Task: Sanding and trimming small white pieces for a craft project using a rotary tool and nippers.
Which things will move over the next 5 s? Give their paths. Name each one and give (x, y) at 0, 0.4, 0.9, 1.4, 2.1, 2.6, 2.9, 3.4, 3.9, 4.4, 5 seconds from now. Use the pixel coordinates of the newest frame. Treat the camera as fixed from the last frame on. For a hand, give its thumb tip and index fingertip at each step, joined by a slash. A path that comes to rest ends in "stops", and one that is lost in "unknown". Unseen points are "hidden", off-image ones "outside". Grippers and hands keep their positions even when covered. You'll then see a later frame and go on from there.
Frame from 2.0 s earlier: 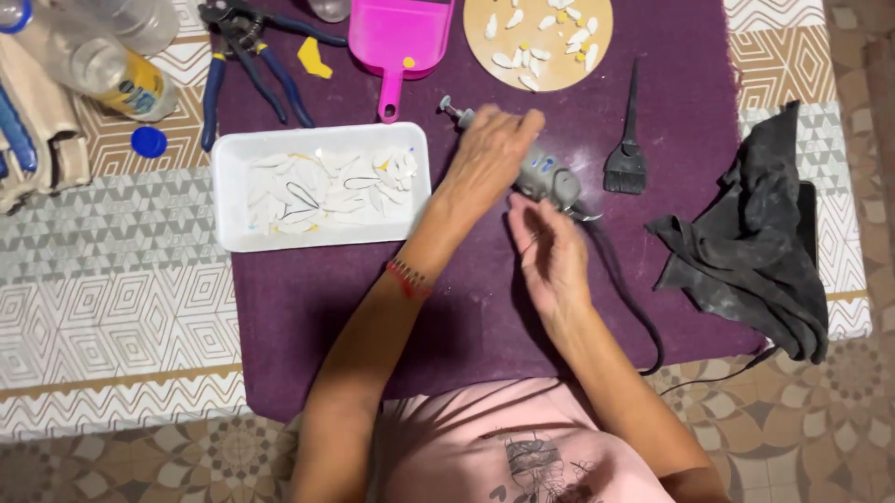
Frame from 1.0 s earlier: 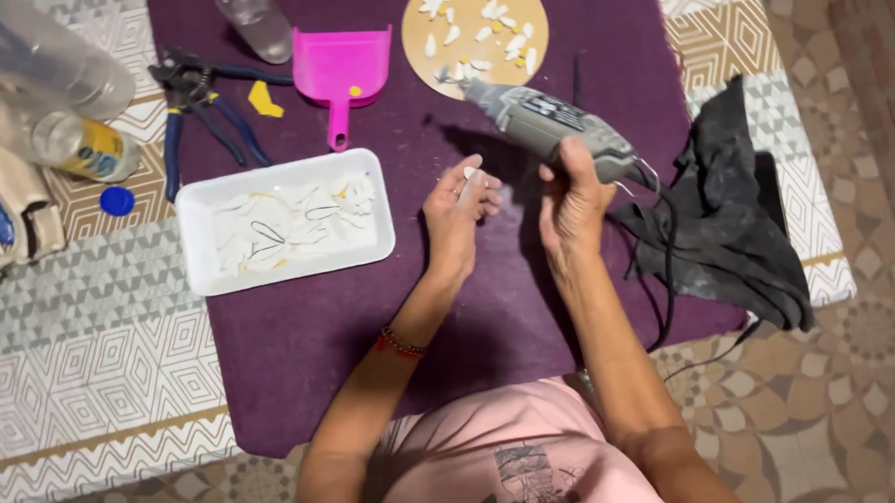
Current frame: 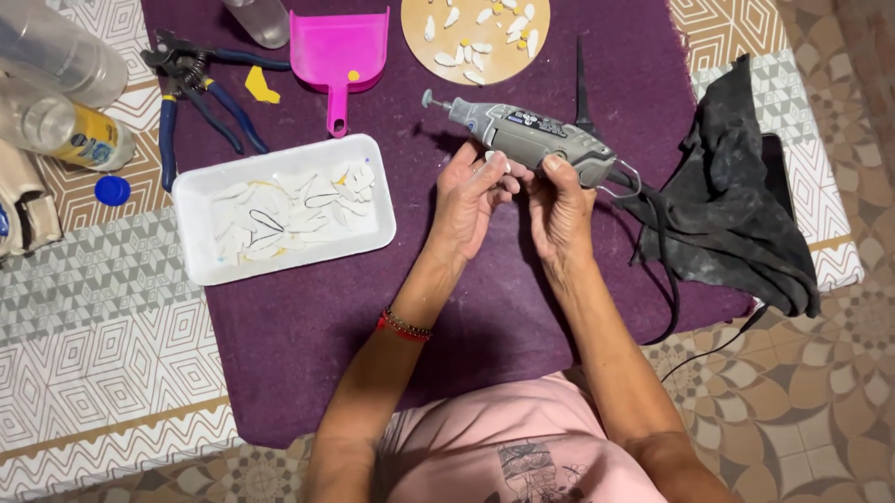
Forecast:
grey rotary tool: (534, 138) (540, 142) (609, 115) (606, 144) (568, 159) stops
small white petal-shaped piece: (495, 158) (500, 156) (468, 156) (467, 144) (456, 143) stops
left hand: (503, 156)/(503, 137) (505, 154)/(507, 139) (478, 155)/(475, 151) (468, 153)/(459, 146) (458, 152)/(452, 147) (460, 151)/(452, 146) (459, 150)/(452, 149) (461, 151)/(454, 148) (463, 151)/(456, 149) (461, 152)/(456, 150) (454, 148)/(426, 136)
right hand: (538, 157)/(551, 141) (513, 179)/(572, 109) (643, 121)/(628, 108) (616, 146)/(609, 149) (548, 168)/(569, 161) (558, 162)/(576, 160) stops

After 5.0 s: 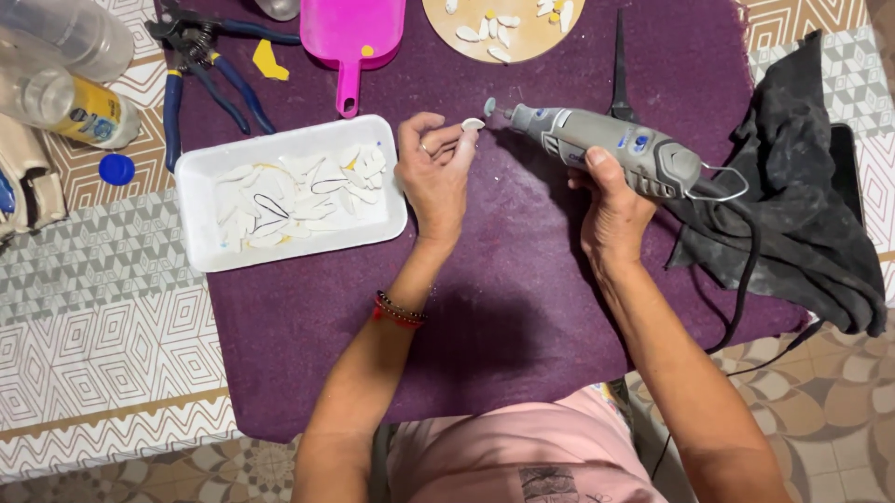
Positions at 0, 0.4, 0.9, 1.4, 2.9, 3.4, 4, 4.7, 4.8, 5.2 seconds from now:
grey rotary tool: (608, 147) (602, 148) (598, 150) (599, 150) (601, 149) (632, 137) (626, 138) (609, 147) stops
left hand: (472, 131)/(441, 118) (470, 132)/(442, 134) (472, 132)/(448, 138) (472, 132)/(447, 142) (475, 136)/(452, 145) (470, 127)/(465, 126) (471, 129)/(467, 115) (476, 141)/(471, 135) stops
right hand: (589, 147)/(615, 141) (581, 151)/(608, 144) (576, 155)/(601, 150) (577, 153)/(603, 148) (582, 154)/(609, 144) (621, 138)/(640, 135) (614, 138)/(629, 135) (589, 147)/(614, 140) stops

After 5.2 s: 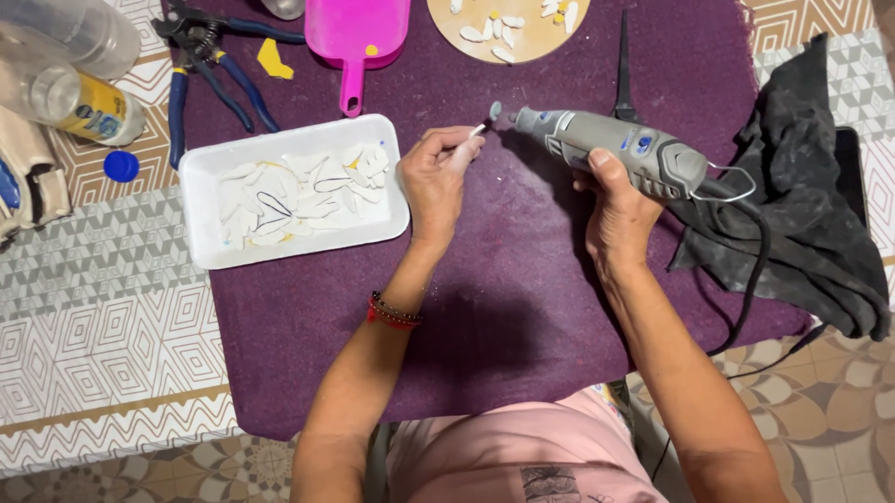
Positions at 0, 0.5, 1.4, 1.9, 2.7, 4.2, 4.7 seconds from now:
left hand: (480, 140)/(473, 137) (479, 140)/(470, 137) (477, 141)/(471, 138) (477, 141)/(470, 138) (475, 140)/(470, 137) (479, 137)/(465, 128) (472, 136)/(449, 110)

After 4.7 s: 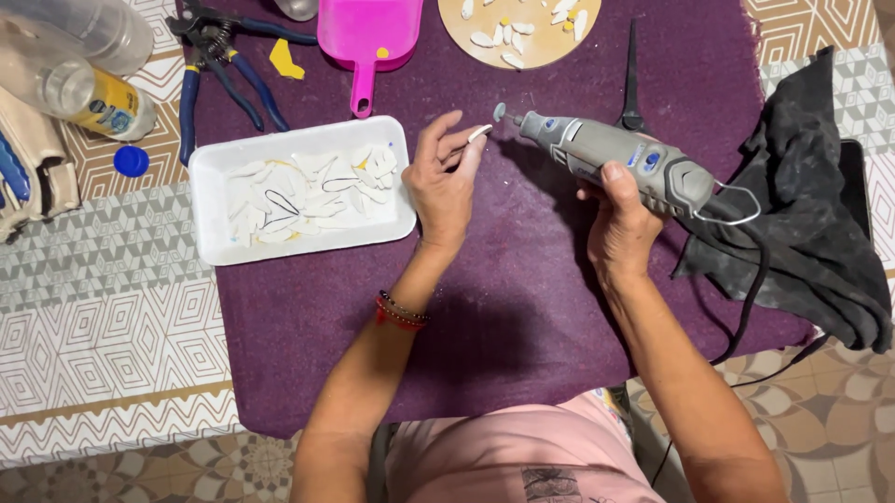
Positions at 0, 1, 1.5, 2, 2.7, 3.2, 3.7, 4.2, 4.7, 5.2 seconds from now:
left hand: (480, 139)/(458, 112) (477, 139)/(451, 107) (476, 138)/(453, 108) (477, 139)/(455, 105) (481, 138)/(452, 97) (480, 139)/(446, 99) (485, 138)/(468, 125) (485, 140)/(435, 101) stops
right hand: (611, 157)/(625, 153) (603, 158)/(625, 147) (602, 156)/(618, 151) (603, 154)/(618, 152) (608, 151)/(619, 150) (604, 150)/(626, 148) (607, 150)/(622, 149) (601, 154)/(621, 150) (611, 164)/(625, 149) (600, 175)/(625, 143)

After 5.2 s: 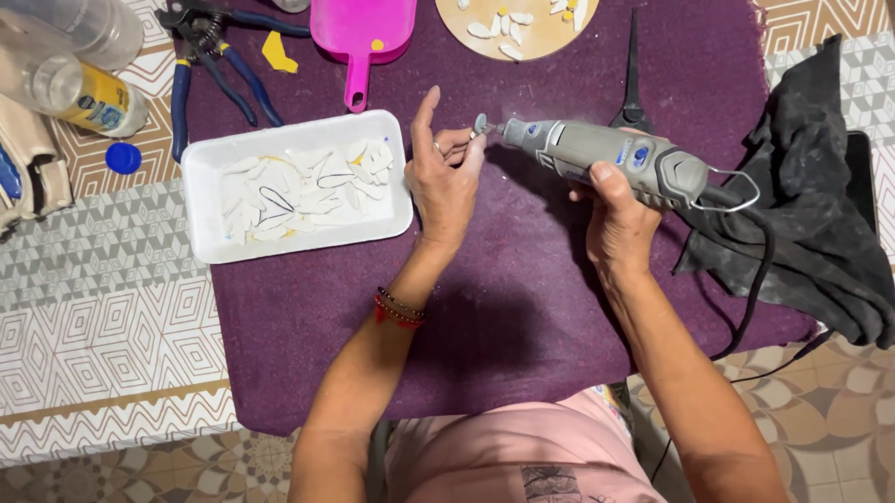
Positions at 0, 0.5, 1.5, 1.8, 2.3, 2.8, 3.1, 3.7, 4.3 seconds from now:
grey rotary tool: (607, 156) (613, 153) (610, 155) (609, 155) (615, 152) stops
left hand: (479, 141)/(435, 92) (476, 138)/(436, 91) (481, 137)/(436, 88) (480, 136)/(437, 89) (482, 134)/(424, 87) (484, 135)/(472, 116) (488, 141)/(479, 117) (480, 138)/(471, 115) (474, 135)/(465, 114)
right hand: (600, 171)/(627, 138) (609, 164)/(631, 132) (607, 169)/(626, 135) (604, 168)/(625, 135) (609, 160)/(624, 146) (626, 136)/(629, 141) (620, 138)/(624, 140) stops

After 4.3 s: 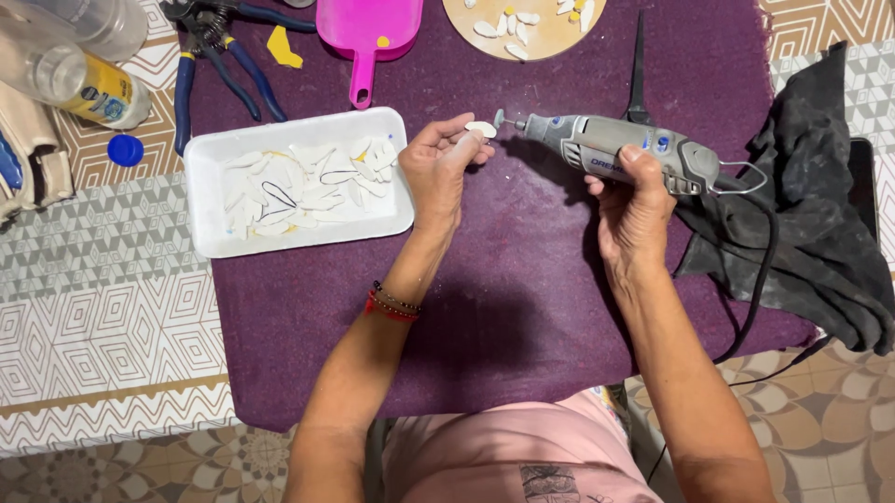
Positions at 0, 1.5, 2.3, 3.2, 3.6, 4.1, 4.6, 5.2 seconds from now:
left hand: (479, 134)/(471, 113) (497, 133)/(486, 123) (497, 140)/(491, 126) (488, 142)/(491, 127) stops

